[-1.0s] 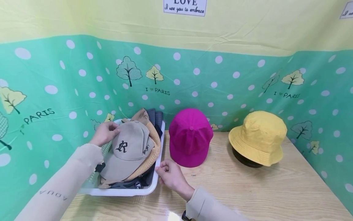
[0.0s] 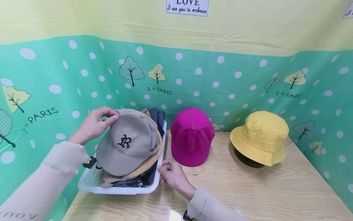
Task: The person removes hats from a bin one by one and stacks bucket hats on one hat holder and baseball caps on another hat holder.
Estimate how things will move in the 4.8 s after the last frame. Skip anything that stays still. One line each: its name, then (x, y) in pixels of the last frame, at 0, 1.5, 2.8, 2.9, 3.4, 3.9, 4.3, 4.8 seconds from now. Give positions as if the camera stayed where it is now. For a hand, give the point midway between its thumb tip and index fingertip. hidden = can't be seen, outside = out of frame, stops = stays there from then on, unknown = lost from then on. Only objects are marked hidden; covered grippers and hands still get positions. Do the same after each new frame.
gray baseball cap with black R logo: (128, 141) (158, 137) (192, 112) (194, 111) (196, 113) (194, 122) (194, 128) (194, 134)
left hand: (115, 117) (134, 141) (166, 106) (167, 105) (171, 108) (171, 119) (170, 128) (173, 139)
right hand: (157, 168) (178, 147) (215, 115) (216, 113) (218, 112) (214, 124) (211, 132) (210, 144)

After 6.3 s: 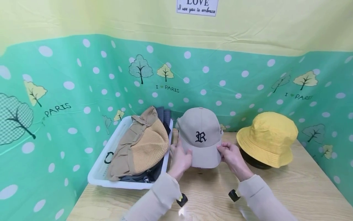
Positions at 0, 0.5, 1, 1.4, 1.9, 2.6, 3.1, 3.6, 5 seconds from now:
left hand: (182, 142) (178, 148) (179, 146) (180, 149) (185, 153) (183, 146) (165, 136) (150, 133) (128, 138)
right hand: (217, 147) (211, 150) (211, 148) (212, 149) (215, 151) (210, 155) (198, 156) (186, 158) (163, 167)

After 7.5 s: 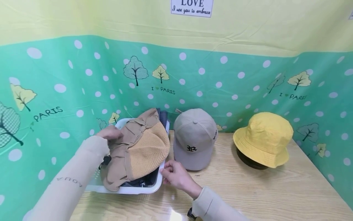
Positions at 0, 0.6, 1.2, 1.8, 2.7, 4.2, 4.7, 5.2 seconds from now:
tan sun hat with knit crown and floppy brim: hidden (135, 148) (152, 147) (173, 167) (180, 158) (172, 135) (167, 129) (163, 124)
right hand: (158, 172) (161, 169) (169, 150) (167, 141) (189, 139) (221, 132) (220, 128) (215, 126)

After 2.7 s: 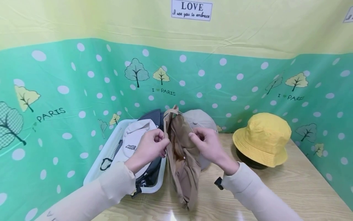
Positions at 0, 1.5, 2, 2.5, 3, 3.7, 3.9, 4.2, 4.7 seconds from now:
tan sun hat with knit crown and floppy brim: (181, 157) (173, 135) (168, 129) (165, 124) (161, 125) (151, 123) (148, 123) (145, 122) (142, 119)
left hand: (163, 143) (120, 115) (113, 109) (111, 106) (109, 108) (105, 108) (103, 109) (100, 110) (93, 113)
right hand: (190, 139) (222, 132) (220, 128) (216, 126) (208, 132) (192, 139) (188, 141) (187, 141) (184, 140)

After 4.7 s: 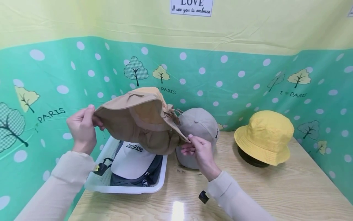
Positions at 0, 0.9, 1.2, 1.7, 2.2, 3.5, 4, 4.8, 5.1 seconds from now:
tan sun hat with knit crown and floppy brim: (142, 118) (139, 113) (137, 113) (135, 112) (132, 116) (141, 133) (158, 127) (207, 123) (219, 123)
left hand: (92, 113) (88, 114) (87, 118) (86, 125) (83, 131) (109, 139) (121, 130) (164, 122) (176, 120)
right hand: (185, 139) (182, 137) (180, 135) (179, 131) (178, 128) (184, 128) (204, 120) (251, 117) (264, 117)

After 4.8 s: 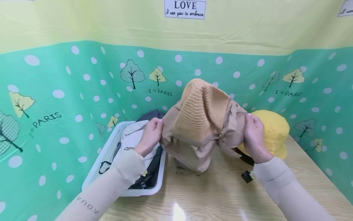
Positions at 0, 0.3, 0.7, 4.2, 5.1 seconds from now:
tan sun hat with knit crown and floppy brim: (202, 124) (215, 124) (232, 122) (262, 144) (261, 145)
left hand: (160, 123) (172, 121) (190, 122) (227, 148) (226, 149)
right hand: (246, 116) (259, 116) (278, 116) unknown

